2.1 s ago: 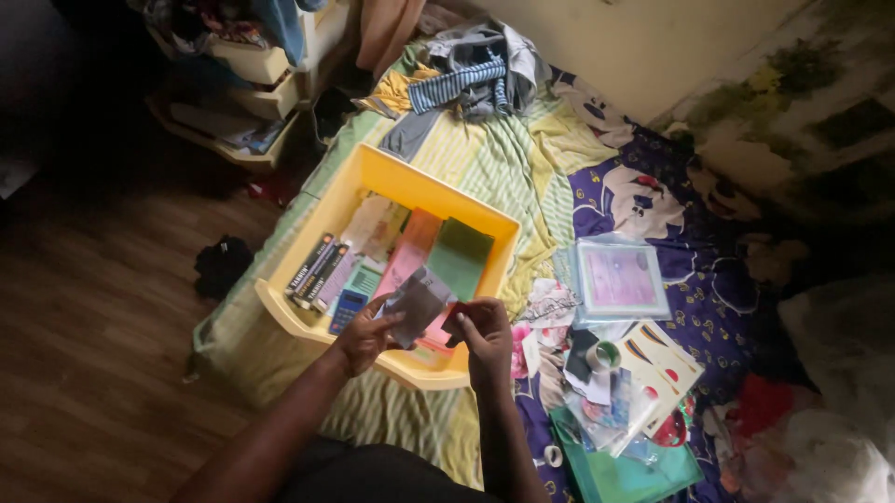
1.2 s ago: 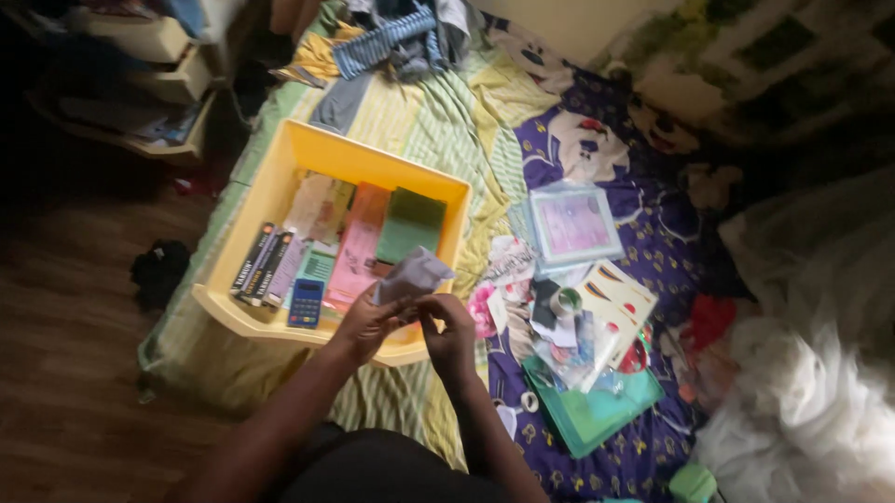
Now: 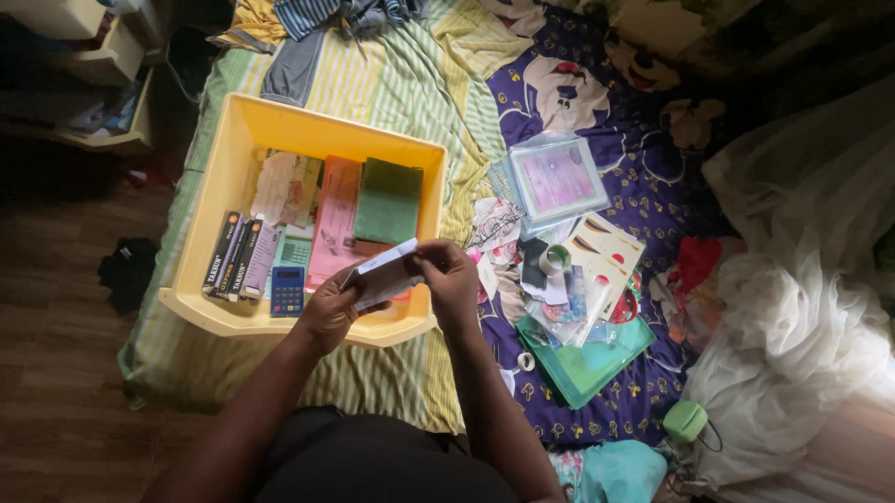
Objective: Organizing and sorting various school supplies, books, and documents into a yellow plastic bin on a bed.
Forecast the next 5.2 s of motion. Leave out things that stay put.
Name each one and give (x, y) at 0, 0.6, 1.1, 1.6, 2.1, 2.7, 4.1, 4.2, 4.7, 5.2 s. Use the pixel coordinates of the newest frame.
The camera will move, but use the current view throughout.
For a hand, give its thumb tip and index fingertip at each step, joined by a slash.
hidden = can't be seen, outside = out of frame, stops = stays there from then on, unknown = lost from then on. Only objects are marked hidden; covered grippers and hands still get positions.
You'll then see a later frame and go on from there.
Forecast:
small stack of photos with white backs: (385, 274) (381, 276) (380, 273) (391, 272) (387, 268) (384, 274) (351, 298) (346, 296) (303, 232) (262, 177)
left hand: (361, 285)/(377, 261) (363, 282)/(379, 265) (367, 282)/(381, 267) (362, 277)/(383, 268) (361, 275)/(382, 266) (375, 283)/(380, 270) (355, 285)/(356, 271) (344, 286)/(343, 262) (276, 270)/(260, 251) (301, 253)/(301, 241)
right hand: (415, 261)/(415, 250) (411, 275)/(405, 265) (404, 276)/(407, 268) (399, 280)/(409, 272) (404, 279)/(407, 269) (402, 282)/(410, 276) (379, 291)/(369, 281) (368, 288)/(364, 274) (326, 252)/(331, 235) (306, 217)/(312, 204)

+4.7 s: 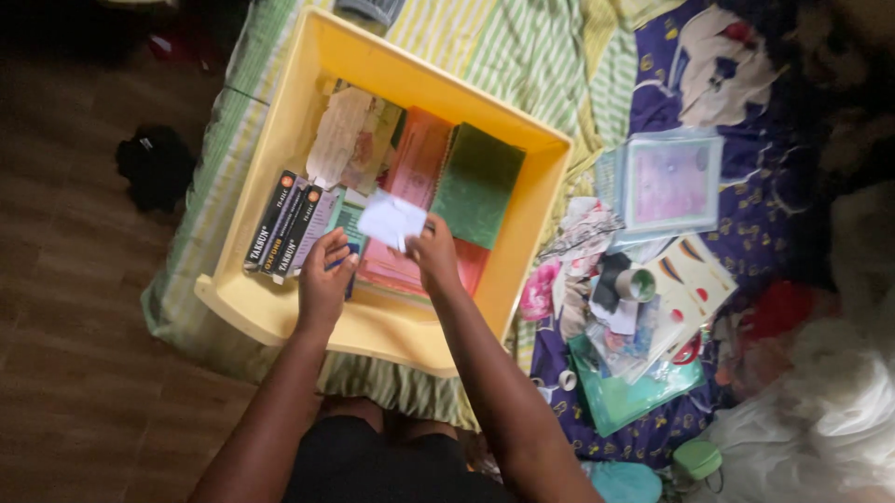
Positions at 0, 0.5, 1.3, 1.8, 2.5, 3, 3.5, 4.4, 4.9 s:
small stack of photos with white backs: (392, 221) (316, 117) stops
white plastic bag with red and black print: (587, 231) (587, 231) (587, 231) (584, 278) (548, 287) (538, 257) (536, 270) (531, 277) (524, 268)
crumpled pink plastic bag: (538, 289) (538, 289) (538, 289) (561, 326) (537, 310) (524, 301) (529, 326) (535, 295) (542, 280)
left hand: (352, 260)/(337, 231) (381, 240)/(383, 222) (525, 295)/(528, 269) (556, 286)/(558, 273) (529, 257)/(520, 249) (509, 263)/(502, 248) (525, 284)/(522, 259) (540, 304)/(537, 280) (524, 287)/(533, 268)
right hand: (407, 240)/(415, 216) (393, 188)/(402, 171) (543, 331)/(545, 325) (572, 288)/(566, 280) (564, 301)/(554, 296) (527, 300)/(529, 294) (512, 309)/(510, 297) (531, 285)/(529, 278) (548, 297)/(552, 287)

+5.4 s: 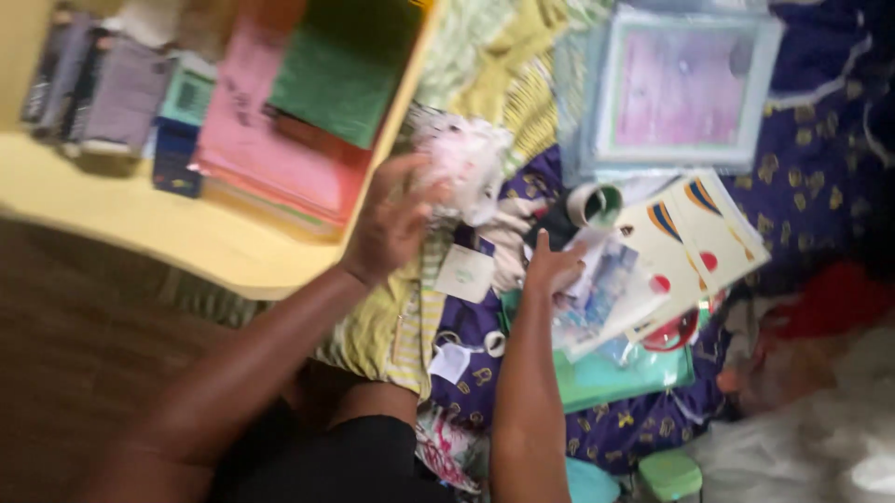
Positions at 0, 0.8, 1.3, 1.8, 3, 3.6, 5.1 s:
white plastic bag with red and black print: (459, 161) (465, 192) (469, 212) stops
black calculator cover: (557, 226) (414, 173) (350, 189) (378, 224) (572, 317) (547, 396) (489, 346)
black scientific calculator: hidden hidden hidden hidden (503, 320) (541, 334) (404, 346)
black and lilac Taksun calculator box: (123, 98) (116, 79) (90, 131) (169, 247) (395, 399) (417, 312) hidden
left hand: (420, 207)/(441, 182) (152, 102)/(151, 92) (125, 162)/(96, 142) (205, 236)/(247, 160) (390, 374)/(432, 357) (459, 360)/(442, 298) (374, 308)/(442, 307)
right hand: (542, 236)/(580, 243) (385, 197)/(411, 185) (329, 222)/(361, 203) (364, 269)/(455, 229) (560, 338)/(566, 327) (560, 386)/(566, 364) (495, 370)/(520, 318)

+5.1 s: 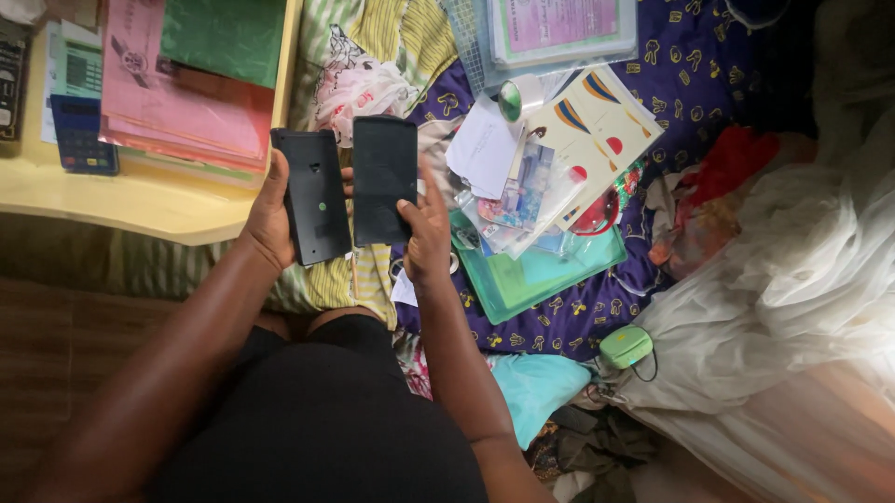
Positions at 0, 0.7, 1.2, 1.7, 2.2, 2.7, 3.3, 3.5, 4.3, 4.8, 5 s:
black calculator cover: (385, 180) (454, 146) (358, 211) (338, 197) (233, 190) (267, 146) (440, 207) (438, 249) (494, 292) (289, 387) (272, 398)
black scientific calculator: (313, 196) (312, 194) (319, 216) (334, 199) (232, 191) (267, 147) (440, 208) (437, 250) (493, 297) (291, 391) (275, 402)
black and lilac Taksun calculator box: hidden (277, 190) (277, 190) (277, 190) (277, 190) (277, 190) (277, 190) (335, 213) (356, 220) (174, 250) (203, 250)
left hand: (271, 153)/(342, 165) (310, 182)/(312, 157) (318, 175)/(330, 158) (317, 168)/(325, 148) (189, 151)/(212, 138) (110, 129)/(116, 127) (362, 205)/(365, 189) (375, 232)/(352, 191) (333, 166)/(339, 163) (132, 182)/(196, 181) (174, 186)/(242, 183)
right hand: (399, 206)/(412, 163) (449, 229)/(468, 148) (380, 192)/(383, 206) (349, 189)/(370, 149) (255, 203)/(268, 142) (277, 149)/(284, 133) (438, 214)/(459, 203) (439, 253)/(456, 244) (480, 316)/(508, 292) (261, 378)/(279, 370) (246, 401)/(239, 366)

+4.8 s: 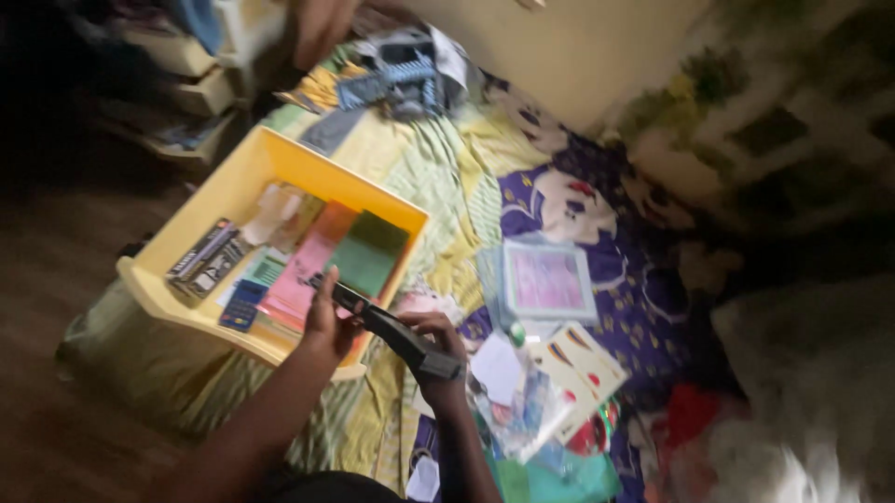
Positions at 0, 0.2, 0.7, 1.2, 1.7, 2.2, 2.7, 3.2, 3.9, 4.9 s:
black and lilac Taksun calculator box: (347, 298) (349, 308) (374, 324) (349, 314) (310, 263) (258, 238) (224, 207) (223, 204) (218, 197) hidden
black Oxford geometry set box: (215, 265) (215, 265) (215, 265) (215, 265) (215, 265) (215, 265) hidden hidden (212, 205) hidden
left hand: (332, 270)/(347, 284) (337, 282)/(359, 297) (342, 292)/(364, 297) (329, 282)/(340, 283) (317, 255)/(293, 232) (279, 245)/(257, 236) (216, 238)/(213, 220) (209, 225)/(207, 214) (195, 227)/(197, 198) (357, 298)/(371, 293)
right hand: (398, 342)/(416, 330) (380, 359)/(401, 321) (413, 348)/(417, 341) (391, 338)/(397, 326) (363, 309)/(372, 298) (304, 292)/(307, 277) (220, 251)/(243, 247) (228, 247)/(219, 261) (202, 268)/(229, 245) (422, 386)/(422, 382)

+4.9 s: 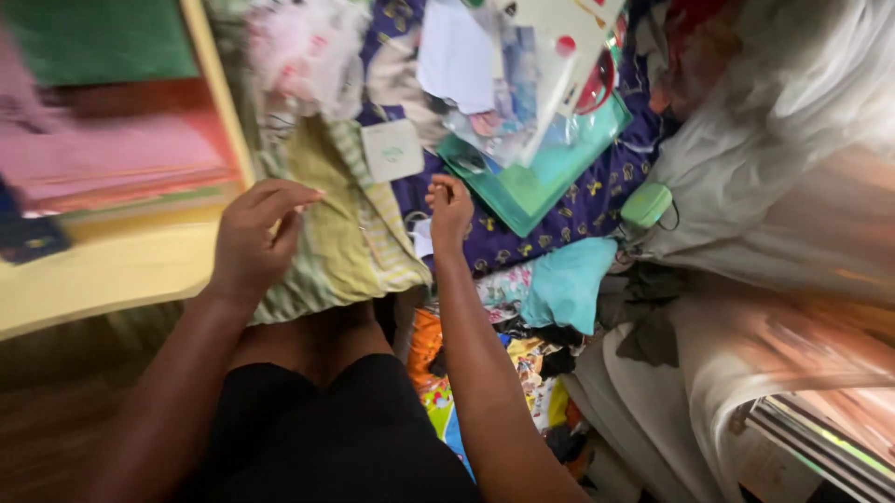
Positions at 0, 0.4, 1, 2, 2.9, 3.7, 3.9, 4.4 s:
small white paper slip: (422, 238) (422, 238) (420, 234) (440, 217) (416, 247) outside (104, 485) (5, 353)
small white tape roll: (502, 187) (502, 187) (502, 187) (438, 195) (397, 199) (202, 277) (187, 251) (157, 200)
small black tape roll: (415, 221) (415, 221) (415, 221) (415, 221) (385, 190) (124, 372) (78, 381) outside
left hand: (294, 209)/(312, 191) (374, 237)/(386, 223) (352, 246)/(347, 246) (358, 199)/(350, 203) (390, 211)/(370, 183) (143, 367)/(154, 334) (133, 379)/(118, 347) outside
right hand: (436, 184)/(433, 177) (407, 194)/(415, 180) (420, 223)/(433, 219) (443, 209)/(449, 191) (416, 236)/(423, 223) (183, 388)/(145, 377) (137, 357)/(133, 342) (57, 257)/(59, 237)

